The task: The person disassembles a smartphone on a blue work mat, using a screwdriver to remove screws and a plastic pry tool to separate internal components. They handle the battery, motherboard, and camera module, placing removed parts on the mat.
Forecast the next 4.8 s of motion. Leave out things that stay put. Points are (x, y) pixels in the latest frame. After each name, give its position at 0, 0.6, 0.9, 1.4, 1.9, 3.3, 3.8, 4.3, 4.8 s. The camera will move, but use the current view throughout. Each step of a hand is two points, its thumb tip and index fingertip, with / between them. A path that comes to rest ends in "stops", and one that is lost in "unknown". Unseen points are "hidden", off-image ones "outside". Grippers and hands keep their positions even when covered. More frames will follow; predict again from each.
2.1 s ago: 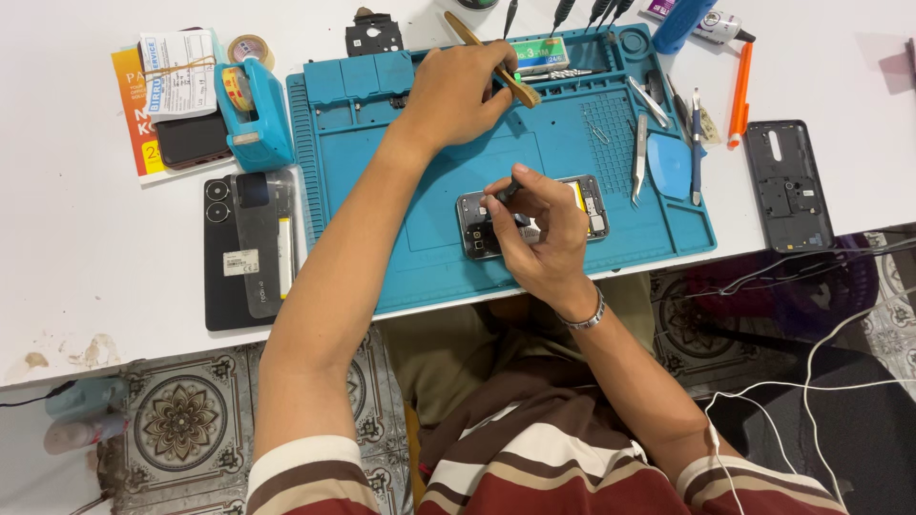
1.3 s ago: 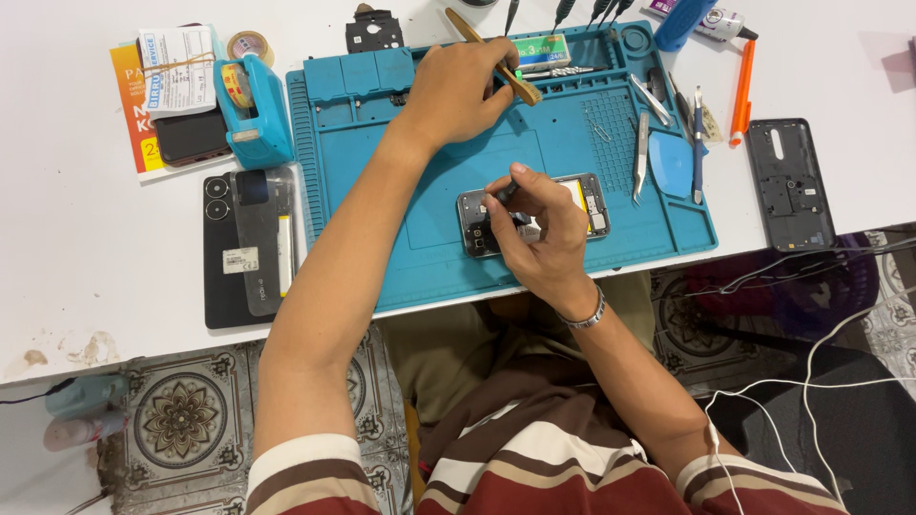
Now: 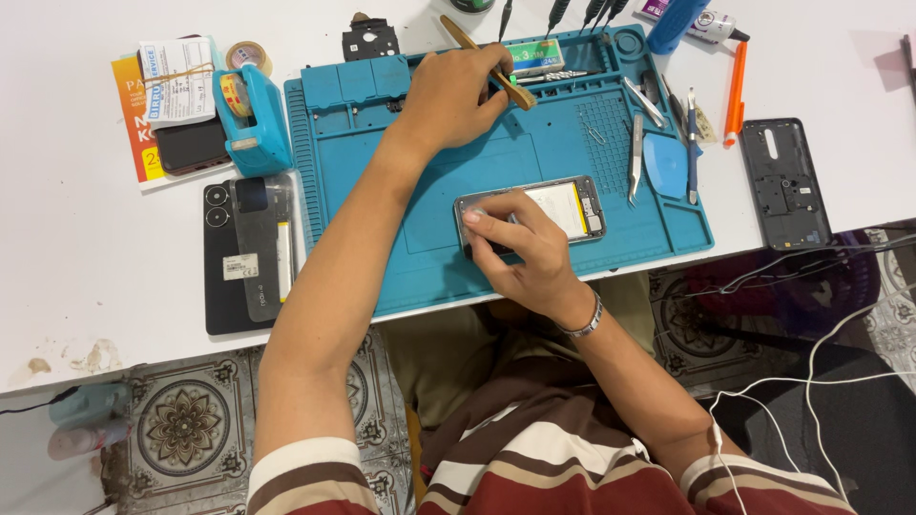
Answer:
dark grey precision screwdriver: (484, 219) (483, 217) (485, 215) (494, 216) (487, 220) (492, 211) (488, 212) (484, 212) (501, 195)
right hand: (470, 233)/(471, 210) (468, 234)/(472, 209) (471, 236)/(471, 212) (468, 238)/(485, 214) (464, 242)/(478, 220) (479, 228)/(498, 198) (475, 225)/(490, 194) (475, 223)/(484, 191) (496, 204)/(521, 174)

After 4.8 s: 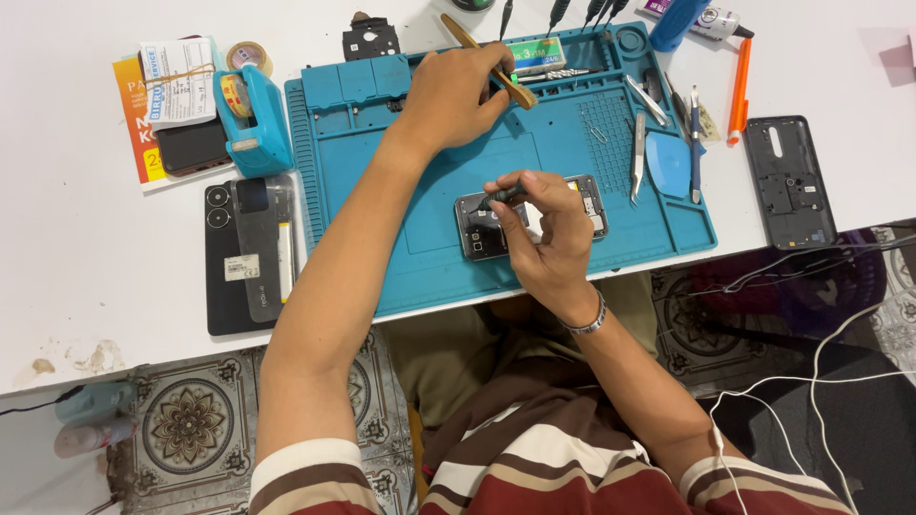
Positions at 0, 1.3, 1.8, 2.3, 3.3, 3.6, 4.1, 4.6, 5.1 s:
dark grey precision screwdriver: (502, 195) (500, 197) (501, 198) (501, 196) (477, 191) (476, 189) (472, 202) (495, 183) (501, 176)
right hand: (497, 204)/(523, 174) (493, 208)/(514, 181) (495, 210)/(520, 181) (494, 204)/(517, 178) (471, 214)/(484, 156) (468, 212)/(486, 155) (467, 212)/(476, 171) (478, 202)/(520, 149) (479, 202)/(530, 137)

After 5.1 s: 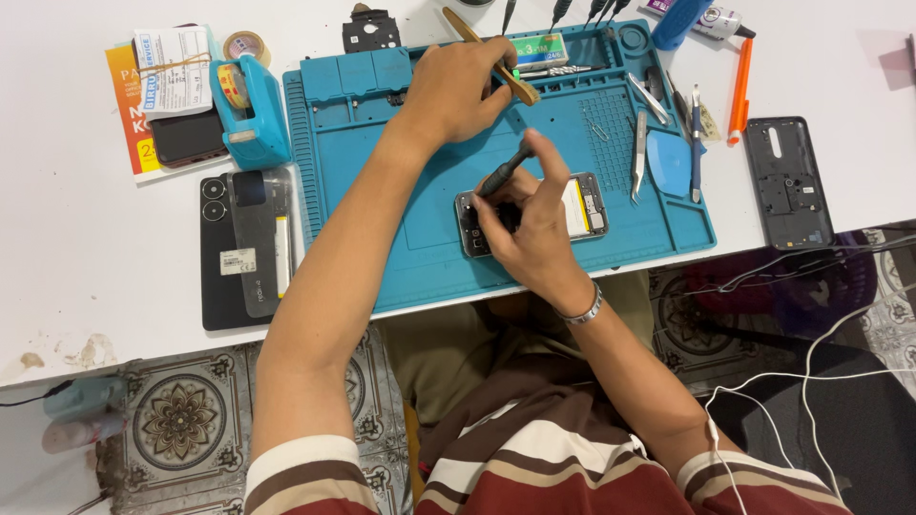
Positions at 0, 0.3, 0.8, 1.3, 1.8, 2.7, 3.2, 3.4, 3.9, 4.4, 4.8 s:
dark grey precision screwdriver: (501, 173) (505, 172) (509, 171) (514, 170) (519, 169) (540, 176) (573, 162) stops
wooden-handled brush: (490, 54) (490, 54) (490, 54) (490, 54) (490, 54) (490, 54) (510, 47) stops
left hand: (505, 89)/(505, 67) (504, 88)/(505, 67) (506, 91)/(506, 66) (505, 91)/(505, 67) (505, 90)/(505, 66) (505, 89)/(505, 67) (527, 81)/(522, 72) (521, 120)/(519, 120) (508, 159)/(511, 146) stops
right hand: (478, 199)/(531, 133) (474, 202)/(530, 131) (471, 203)/(535, 126) (483, 195)/(543, 125) (485, 195)/(548, 124) (514, 172)/(549, 125) (580, 160)/(605, 153) (588, 158)/(608, 158) (578, 159)/(596, 162) stops

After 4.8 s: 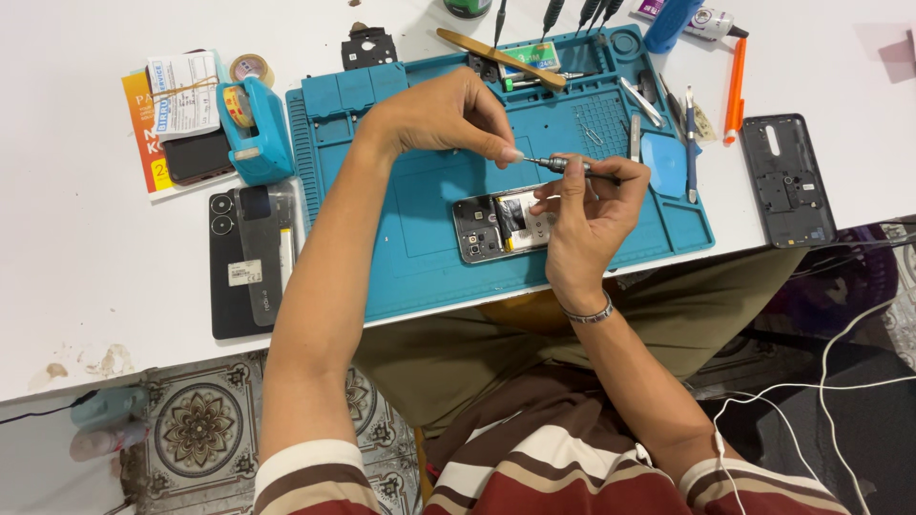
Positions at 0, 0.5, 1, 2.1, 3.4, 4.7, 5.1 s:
dark grey precision screwdriver: (572, 167) (573, 167) (571, 168) (545, 173) (487, 198) (465, 209) (466, 208)
left hand: (512, 163)/(508, 158) (511, 163)/(507, 159) (511, 168)/(502, 161) (517, 106)/(498, 110) (518, 108)/(504, 108) stops
right hand: (576, 163)/(593, 167) (576, 164)/(595, 169) (572, 165)/(594, 170) (526, 182)/(576, 152) (479, 212)/(487, 187) (463, 219)/(466, 191) (465, 217)/(467, 188)

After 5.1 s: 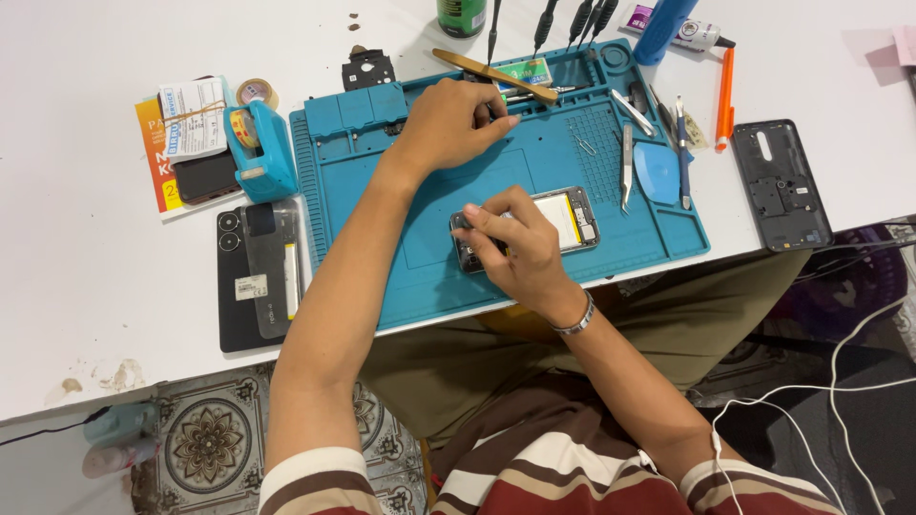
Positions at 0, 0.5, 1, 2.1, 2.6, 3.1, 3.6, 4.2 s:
dark grey precision screwdriver: (465, 219) (463, 219) (481, 208) (468, 210) stops
right hand: (464, 228)/(465, 200) (464, 231)/(464, 204) (464, 220)/(487, 181) (463, 225)/(471, 188) (461, 225)/(467, 192) (460, 229)/(468, 199) (454, 223)/(467, 185) (453, 232)/(472, 193)

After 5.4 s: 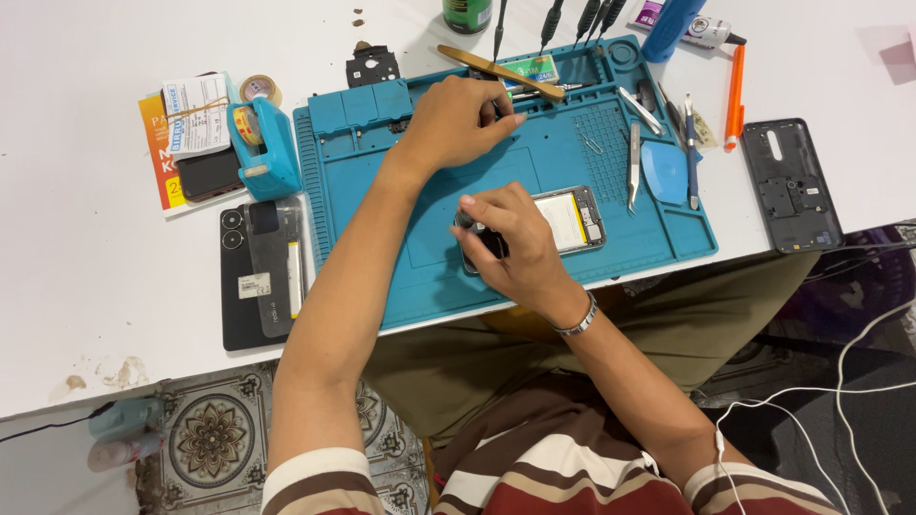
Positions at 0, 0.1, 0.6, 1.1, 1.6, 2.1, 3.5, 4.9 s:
dark grey precision screwdriver: (465, 219) (465, 216) (592, 145) (655, 142) (627, 159) (617, 163) (610, 172) (607, 173)
left hand: (518, 125)/(503, 121) (518, 124)/(504, 120) (518, 122)/(503, 122) (510, 122)/(495, 124) (518, 113)/(497, 124) (404, 39)/(483, 86) (470, 56)/(498, 106) (503, 75)/(498, 120)
right hand: (456, 235)/(466, 197) (462, 229)/(464, 195) (580, 165)/(598, 114) (636, 149)/(678, 108) (612, 164)/(652, 127) (586, 167)/(637, 129) (594, 172)/(623, 145) (587, 172)/(621, 149)

